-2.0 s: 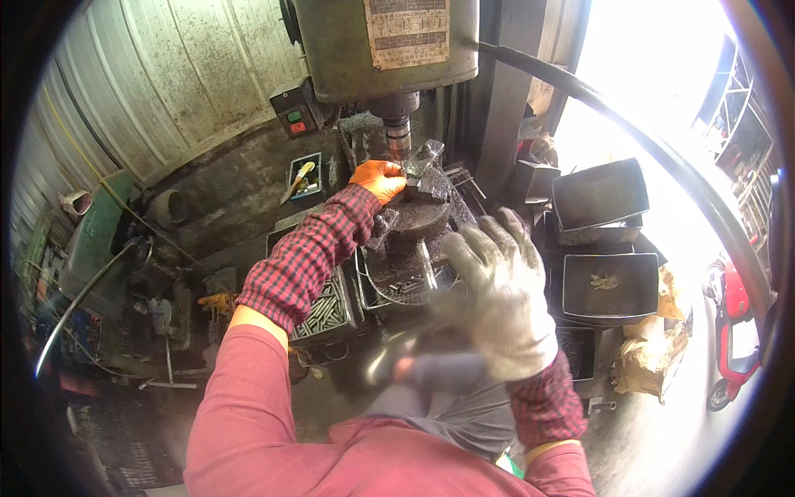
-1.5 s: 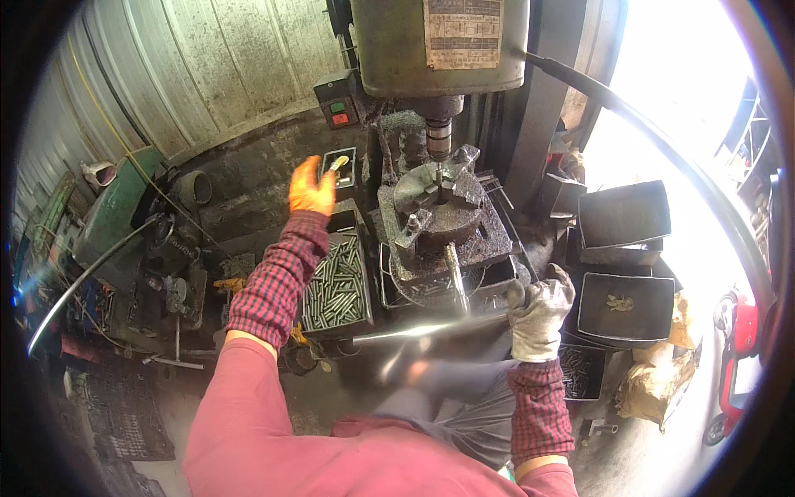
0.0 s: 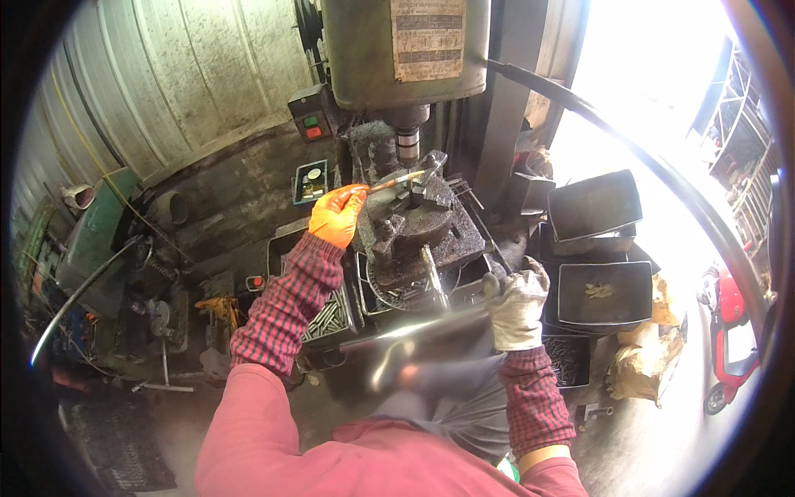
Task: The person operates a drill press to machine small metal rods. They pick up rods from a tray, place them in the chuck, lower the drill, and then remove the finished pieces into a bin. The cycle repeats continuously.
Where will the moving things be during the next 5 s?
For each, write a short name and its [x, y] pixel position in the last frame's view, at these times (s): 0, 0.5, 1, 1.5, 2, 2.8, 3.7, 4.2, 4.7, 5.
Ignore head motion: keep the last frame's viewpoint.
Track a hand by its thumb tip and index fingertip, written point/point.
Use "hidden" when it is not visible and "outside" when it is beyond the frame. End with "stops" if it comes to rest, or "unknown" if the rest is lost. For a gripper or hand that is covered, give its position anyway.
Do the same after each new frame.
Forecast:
small wooden-handled oil brush: [388, 184] [294, 181] [305, 187] stops
long drill press feed lever: [658, 168] [658, 168] [658, 168] [675, 200] [640, 219] [621, 221] [608, 218] [601, 226] [599, 231] [614, 228]
left hand: [361, 194]/[364, 191] [281, 193]/[278, 190] [296, 243]/[266, 228] [316, 384]/[306, 380] [307, 408]/[299, 406] [308, 416]/[301, 417] [308, 413]/[302, 415] stops
right hand: [490, 274]/[506, 283] [492, 275]/[504, 290] [506, 278]/[508, 282] [756, 309]/[763, 319] [731, 320]/[733, 337] [701, 349]/[703, 370] [680, 352]/[681, 389] [675, 367]/[658, 394] [667, 355]/[658, 386] [689, 346]/[682, 373]

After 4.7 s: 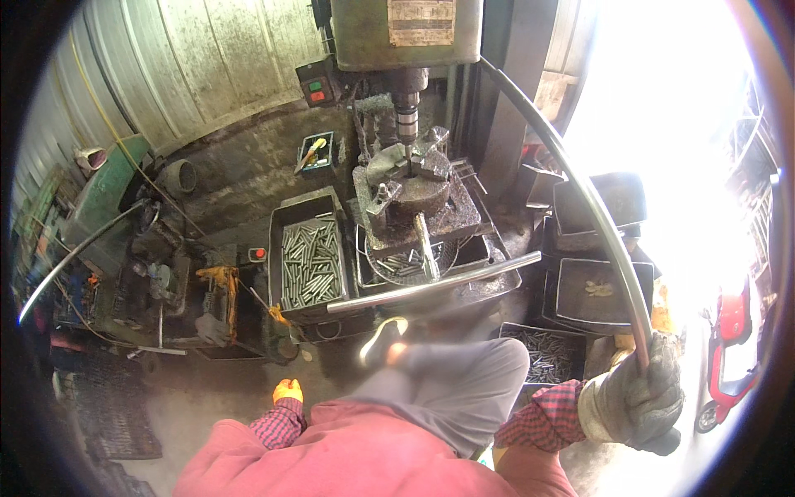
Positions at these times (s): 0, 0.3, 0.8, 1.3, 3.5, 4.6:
long drill press feed lever: [581, 184] [599, 179] [606, 174] [613, 168] hidden [631, 80]
air blow gun with yellow hose: [273, 312] [273, 312] [273, 312] [273, 312] [269, 308] [348, 186]
left hand: [295, 381]/[290, 384] [298, 381]/[293, 382] [298, 385]/[294, 387] [301, 384]/[296, 386] [287, 307]/[262, 306] [348, 192]/[336, 182]
right hand: [661, 335]/[650, 372] [685, 328]/[677, 359] [694, 324]/[687, 355] [706, 314]/[698, 348] unknown

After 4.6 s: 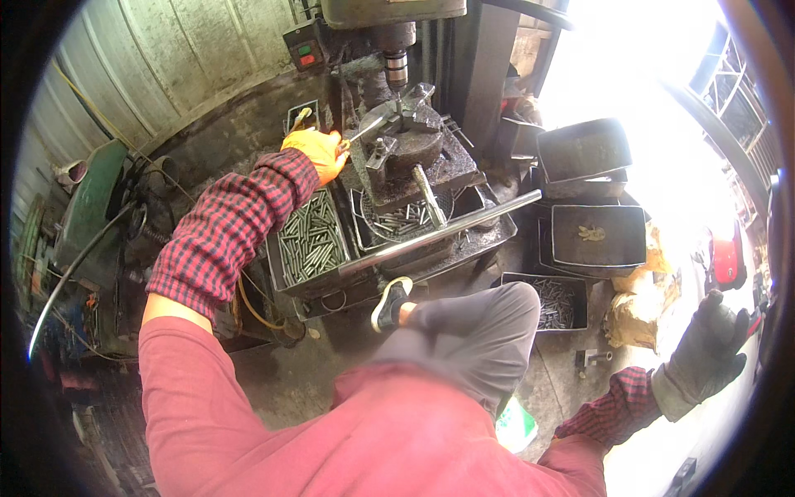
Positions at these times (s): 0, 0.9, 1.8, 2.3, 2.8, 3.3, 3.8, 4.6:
steel T-handle chuck wrench: [445, 231] [445, 231] [443, 233] [422, 217] [422, 191] [434, 204] [430, 234] [435, 227]
air blow gun with yellow hose: [347, 143] [278, 283] [282, 278] stops
small metal rod: hidden hidden hidden hidden hidden [297, 219] [329, 145] [391, 109]
left hand: [343, 152]/[329, 146] [283, 266]/[246, 254] [433, 278]/[412, 243] [319, 245]/[316, 240] [315, 243]/[313, 242] [305, 224]/[302, 223] [329, 147]/[329, 144] [390, 113]/[389, 112]
right hand: [738, 352]/[741, 311] [643, 251]/[635, 234] [483, 134]/[468, 154] [492, 143]/[479, 168] [496, 154]/[481, 181] [377, 234]/[387, 181] [455, 249]/[449, 242] [413, 262]/[422, 212]

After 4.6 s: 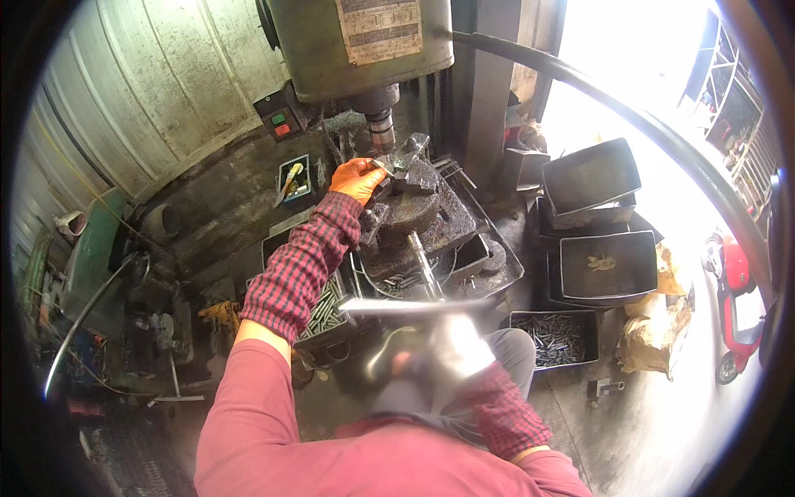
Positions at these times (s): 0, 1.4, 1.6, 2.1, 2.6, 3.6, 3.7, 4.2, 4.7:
small wooden-handled oil brush: [288, 183] [288, 183] [288, 183] [288, 183] [286, 185] [358, 168] [328, 175] [287, 180] [287, 190]
long drill press feed lever: [652, 124] [652, 124] [652, 124] [652, 124] [652, 124] [652, 124] [652, 124] [652, 124] [674, 143]
small metal rod: [383, 169] [392, 168] [395, 170] [393, 184] stops
left hand: [383, 169]/[382, 167] [395, 177]/[389, 173] [396, 175]/[389, 172] [285, 184]/[263, 175] [277, 185]/[273, 187] [332, 177]/[334, 179] [310, 183]/[313, 183] [285, 190]/[269, 187] [306, 331]/[306, 332]
right hand: [408, 338]/[416, 286] [369, 347]/[371, 312] [439, 304]/[458, 241] [496, 251]/[512, 271] [497, 254]/[512, 271] [495, 252]/[506, 249] [496, 251]/[506, 244] [495, 252]/[510, 267] unknown

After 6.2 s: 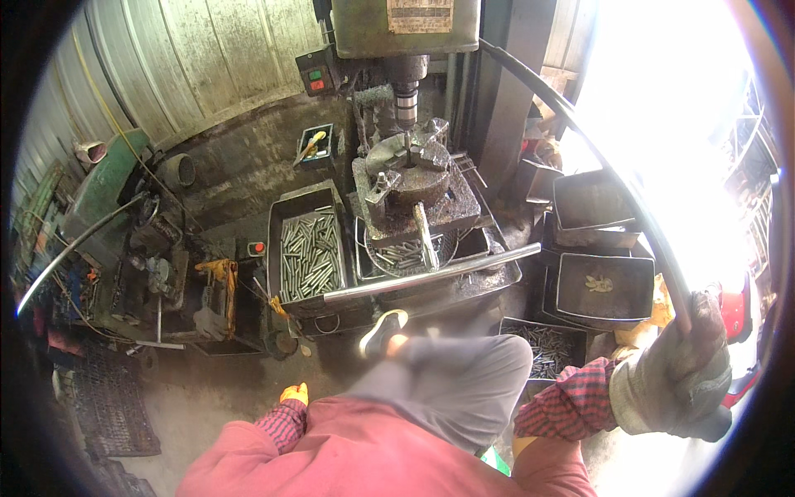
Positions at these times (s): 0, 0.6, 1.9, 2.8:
long drill press feed lever: [609, 164] [599, 170] [586, 171] [624, 135]
right hand: [714, 356]/[708, 342] [685, 324]/[690, 362] [676, 319]/[676, 343] [711, 289]/[732, 291]

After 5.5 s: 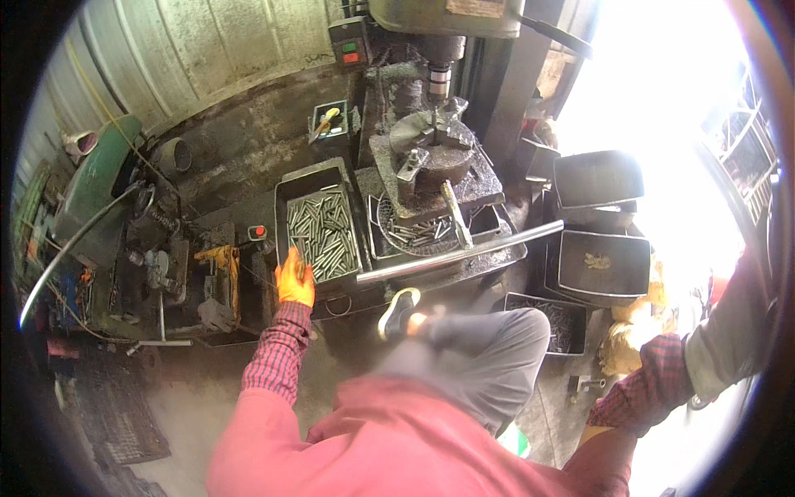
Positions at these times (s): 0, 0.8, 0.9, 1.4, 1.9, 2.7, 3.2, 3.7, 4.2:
air blow gun with yellow hose: [281, 281] [382, 144] [354, 145] [278, 290] [287, 286] [315, 271] [315, 271] hidden hidden
small metal rod: [435, 135] [435, 135] [435, 135] [435, 135] [435, 135] [428, 123] [427, 122] [388, 126] [408, 114]
left hand: [307, 263]/[290, 245] [389, 153]/[365, 148] [356, 162]/[340, 155] [285, 286]/[258, 283] [399, 280]/[416, 267] [426, 132]/[420, 126] [427, 128]/[424, 128] [386, 117]/[381, 107] [405, 113]/[406, 110]

